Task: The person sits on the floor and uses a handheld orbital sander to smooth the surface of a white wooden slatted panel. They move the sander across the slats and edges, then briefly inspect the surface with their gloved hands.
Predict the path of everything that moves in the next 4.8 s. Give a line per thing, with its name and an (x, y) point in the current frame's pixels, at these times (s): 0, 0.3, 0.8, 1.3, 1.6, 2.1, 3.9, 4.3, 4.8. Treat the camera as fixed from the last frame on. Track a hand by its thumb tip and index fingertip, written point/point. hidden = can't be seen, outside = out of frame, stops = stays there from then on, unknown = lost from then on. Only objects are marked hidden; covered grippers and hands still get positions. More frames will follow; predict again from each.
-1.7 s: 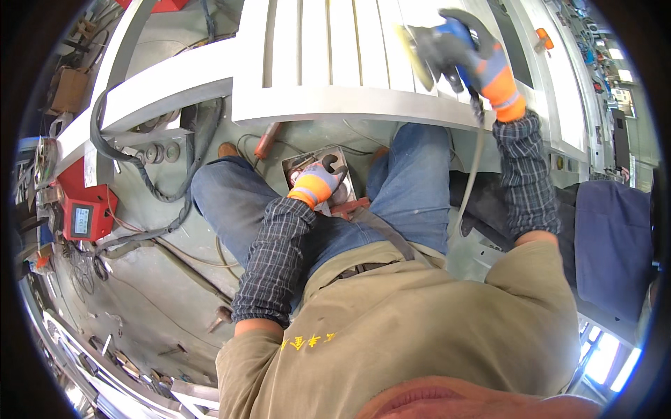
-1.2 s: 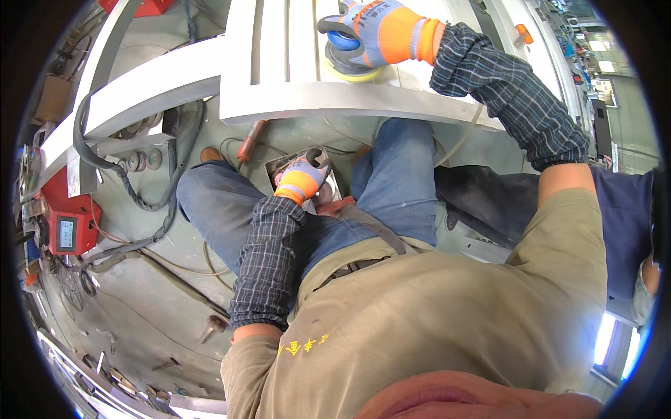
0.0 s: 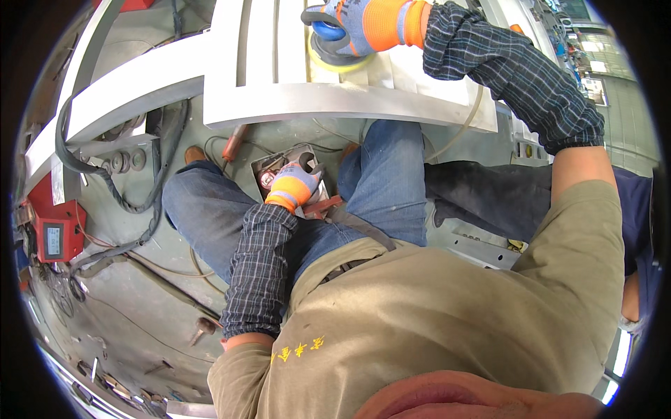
blue orbital sander with yellow pad: (337, 44) (338, 46) (338, 47) (333, 45) (342, 1) outside (340, 22) (337, 27) (339, 47)
right hand: (332, 48)/(335, 32) (331, 51)/(331, 35) (330, 52)/(337, 34) (329, 48)/(332, 31) outside outside (332, 32)/(318, 5) (322, 24)/(334, 14) (348, 49)/(330, 26)

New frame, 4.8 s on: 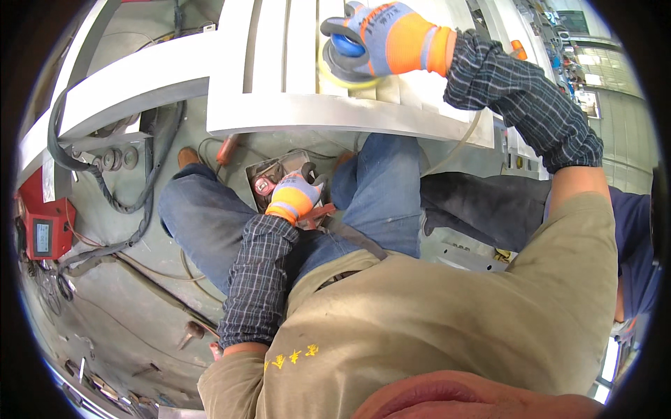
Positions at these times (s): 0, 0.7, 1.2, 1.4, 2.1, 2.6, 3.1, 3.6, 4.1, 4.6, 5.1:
blue orbital sander with yellow pad: (349, 58) (346, 60) (346, 48) (350, 42) (353, 30) (360, 13) (253, 184) (213, 148) outside (212, 81) (269, 41)
thin flat metal chisel: hidden hidden hidden hidden hidden hidden hidden hidden (296, 208) (293, 211) (315, 198)
left hand: (326, 181)/(309, 168) (323, 182)/(305, 174) (319, 180)/(300, 173) (319, 176)/(301, 169) (324, 177)/(306, 169) (320, 174)/(304, 165) (306, 183)/(299, 166) (314, 178)/(303, 161) (317, 168)/(310, 155) (301, 182)/(305, 162) (320, 167)/(303, 158)
right hand: (359, 61)/(343, 35) (340, 57)/(345, 40) (337, 49)/(350, 35) (343, 39)/(359, 31) (344, 29)/(350, 18) (367, 0)/outside (254, 184)/(248, 115) (223, 165)/(209, 85) outside (217, 73)/(183, 23) (275, 41)/outside

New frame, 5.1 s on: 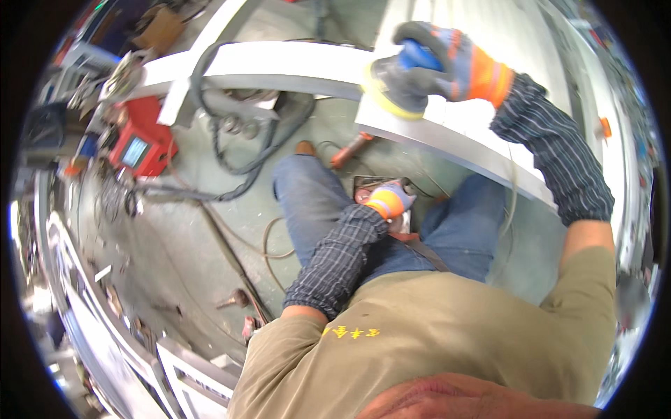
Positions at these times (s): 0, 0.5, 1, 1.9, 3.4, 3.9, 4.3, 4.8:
blue orbital sander with yellow pad: (405, 76) (444, 67) (519, 90) (556, 116) (544, 126) stops
thin flat metal chisel: (405, 221) (401, 224) (400, 223) hidden hidden (254, 255) (242, 301) (255, 301)
left hand: (416, 195)/(404, 184) (418, 196)/(404, 185) (419, 193)/(410, 179) (406, 201)/(399, 180) (332, 113)/(327, 105) (258, 252)/(259, 257) (248, 302)/(247, 307) (257, 299)/(257, 302)
right hand: (412, 78)/(400, 36) (448, 69)/(436, 33) (521, 91)/(527, 67) (560, 107)/(569, 100) (474, 172)/(480, 147) (515, 155)/(524, 131) (531, 151)/(540, 130) (530, 148)/(535, 125)

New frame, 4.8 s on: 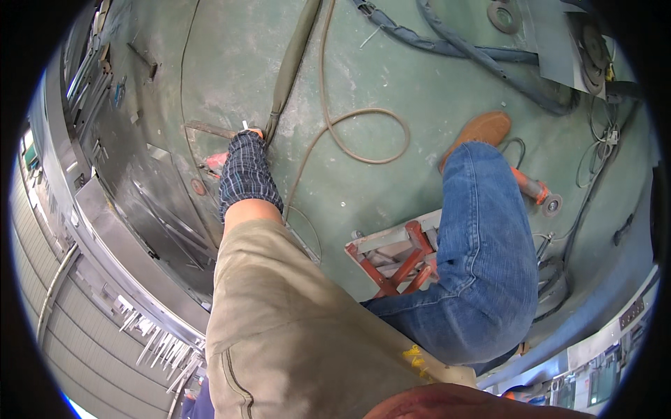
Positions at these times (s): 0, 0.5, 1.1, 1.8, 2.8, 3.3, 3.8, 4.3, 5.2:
rusty lump hammer: (220, 132) (249, 124) outside (489, 417) (526, 406) (525, 413) (533, 401) (535, 406) (539, 401)
thin flat metal chisel: (245, 126) (302, 207) outside hidden (542, 358) (542, 359) (542, 359) (542, 360) (544, 365)
left hand: (250, 126)/(246, 127) (267, 104)/(271, 105) outside (523, 385)/(533, 391) (537, 365)/(552, 370) (531, 376)/(543, 379) (540, 369)/(555, 371) (539, 369)/(555, 370) (541, 374)/(557, 377)
right hand: (530, 385)/(544, 380) (532, 372)/(546, 366) (486, 413)/outside (480, 394)/(480, 391) (514, 398)/(515, 394) (515, 404)/(512, 402) (519, 396)/(519, 392) (524, 401)/(524, 395) (525, 398)/(525, 394)

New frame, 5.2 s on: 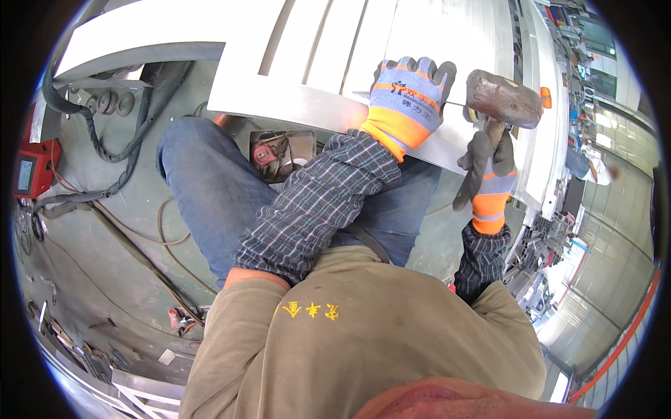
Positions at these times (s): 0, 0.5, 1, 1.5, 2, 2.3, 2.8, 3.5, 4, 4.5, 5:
rusty lump hammer: (501, 109) (543, 109) (535, 110) (539, 98) (525, 83) (516, 86) (525, 116) (537, 133) (528, 122) (512, 124) (520, 136)
thin flat metal chisel: (409, 98) (397, 95) (409, 93) (401, 89) (405, 84) (402, 85) (415, 101) (408, 88) (416, 102) (403, 95) (406, 100)
left hand: (434, 102)/(448, 69) (429, 99)/(433, 67) (436, 94)/(439, 67) (430, 96)/(429, 71) (428, 81)/(440, 48) (427, 84)/(440, 51) (445, 114)/(455, 86) (445, 97)/(444, 81) (442, 111)/(447, 95) (438, 105)/(443, 89) (438, 111)/(445, 100)
right hand: (478, 136)/(481, 135) (516, 125)/(511, 127) (508, 129)/(505, 131) (508, 121)/(504, 126) (501, 108)/(502, 104) (495, 112)/(497, 106) (499, 134)/(497, 132) (504, 150)/(499, 152) (502, 141)/(498, 144) (483, 148)/(487, 141) (488, 156)/(493, 152)

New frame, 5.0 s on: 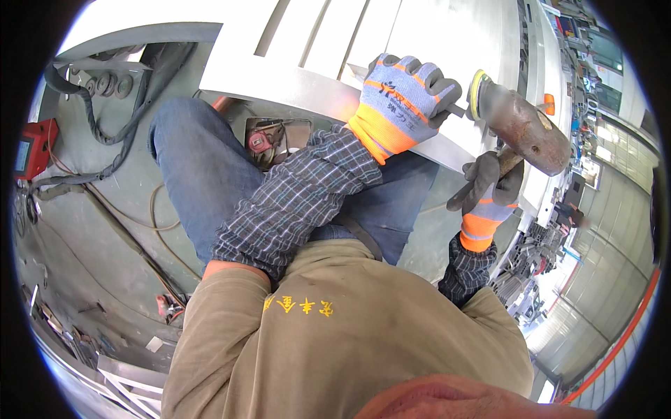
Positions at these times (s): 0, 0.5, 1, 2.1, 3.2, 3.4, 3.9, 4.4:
rusty lump hammer: (524, 136) (533, 157) (538, 163) (306, 160) (302, 135) (299, 140) (288, 121) (288, 121)
thin flat metal chisel: (409, 91) (408, 90) (412, 92) (103, 192) (195, 171) (193, 174) hidden hidden
left hand: (441, 105)/(449, 93) (438, 102)/(448, 90) (440, 105)/(450, 92) (89, 183)/(91, 183) (207, 179)/(199, 181) (209, 178)/(203, 180) (189, 207)/(182, 209) (191, 50)/(183, 44)
right hand: (490, 154)/(495, 150) (493, 165)/(494, 164) (494, 168)/(496, 163) (323, 196)/(326, 187) (284, 135)/(285, 140) (285, 135)/(283, 140) (293, 143)/(295, 141) (288, 89)/(301, 44)

